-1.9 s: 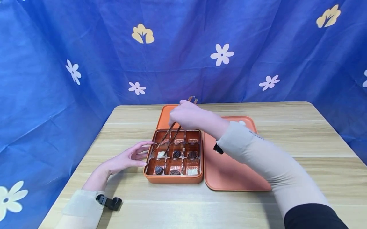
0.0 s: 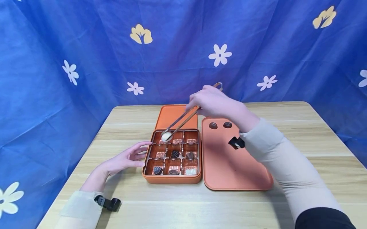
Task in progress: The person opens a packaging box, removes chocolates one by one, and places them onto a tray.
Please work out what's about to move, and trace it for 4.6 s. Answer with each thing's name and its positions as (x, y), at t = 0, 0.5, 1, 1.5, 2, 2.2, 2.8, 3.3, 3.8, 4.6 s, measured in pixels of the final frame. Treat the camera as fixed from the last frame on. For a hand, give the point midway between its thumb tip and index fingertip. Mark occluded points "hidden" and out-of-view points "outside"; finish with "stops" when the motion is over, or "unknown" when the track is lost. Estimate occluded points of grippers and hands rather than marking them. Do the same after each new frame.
metal tongs: (193, 111) (233, 107) (243, 119) (243, 121) (236, 111) (224, 111) (198, 121) (188, 129) (187, 130) (203, 115)
round white chocolate: (166, 136) (202, 126) (215, 136) stops
square dark chocolate: (175, 154) (175, 154) (175, 154) (175, 154) (175, 154) (175, 154) (175, 154) (175, 154) (174, 155) (177, 140)
right hand: (181, 113) (222, 110) (233, 121) (233, 124) (225, 114) (212, 115) (187, 124) (177, 126) (177, 130) (191, 120)

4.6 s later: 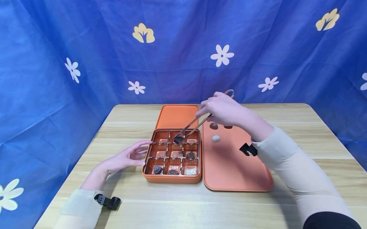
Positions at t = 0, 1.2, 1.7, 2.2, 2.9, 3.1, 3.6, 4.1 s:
metal tongs: (204, 116) (262, 118) (259, 123) (256, 117) (227, 111) (218, 116) (207, 127) (203, 131)
square dark chocolate: (178, 140) (230, 133) (229, 137) stops
right hand: (192, 120) (250, 121) (247, 125) (245, 120) (214, 116) (208, 119) (197, 128) (196, 130)

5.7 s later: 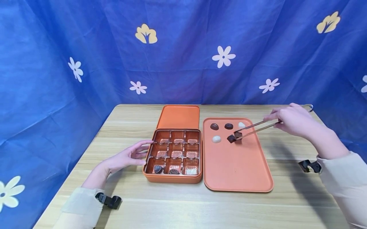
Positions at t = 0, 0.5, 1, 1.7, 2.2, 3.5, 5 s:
metal tongs: (273, 122) (279, 127) (263, 121) (199, 128) (176, 138) (171, 142) (257, 142)
square brown chocolate: (238, 135) (244, 139) stops
triangular dark chocolate: (158, 169) (158, 169) (158, 169) (158, 169) (158, 169) (158, 169) (221, 157)
right hand: (261, 123) (265, 129) (250, 122) (187, 129) (167, 136) (160, 139) (245, 144)

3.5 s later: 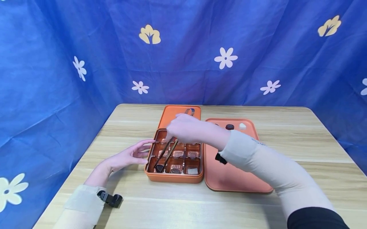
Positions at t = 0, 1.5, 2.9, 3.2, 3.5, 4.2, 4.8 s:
metal tongs: (173, 141) (258, 142) (221, 131) (206, 139) (200, 142) (194, 144) (191, 146)
triangular dark chocolate: (159, 168) (221, 157) stops
right hand: (162, 139) (246, 145) (209, 134) (196, 140) (190, 144) (184, 143) (181, 145)

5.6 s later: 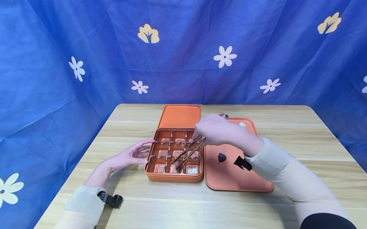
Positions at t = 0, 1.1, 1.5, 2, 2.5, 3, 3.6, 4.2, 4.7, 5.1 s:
metal tongs: (200, 141) (263, 140) (278, 147) (283, 147) (273, 148) (268, 144) (231, 138) (218, 144) (213, 144) (211, 144)
oval brown chocolate: (177, 165) (222, 150) (236, 154) (241, 155) (235, 158) stops
right hand: (190, 145) (251, 143) (265, 149) (269, 151) (259, 152) (255, 148) (223, 140) (209, 148) (205, 147) (203, 146)

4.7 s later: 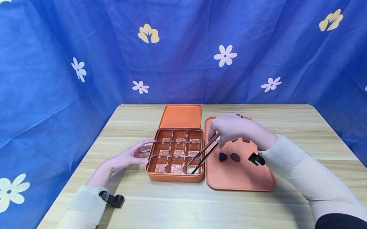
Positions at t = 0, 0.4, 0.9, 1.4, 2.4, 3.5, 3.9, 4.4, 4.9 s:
metal tongs: (214, 143) (212, 143) (211, 145) (212, 142) (251, 130) (289, 145) (290, 140) (291, 134) (296, 144)
rectangular white chocolate: (193, 170) (193, 170) (193, 171) (191, 168) (217, 150) (251, 157) stops
right hand: (205, 146) (203, 146) (201, 148) (204, 146) (242, 135) (278, 150) (279, 143) (281, 135) (286, 141)

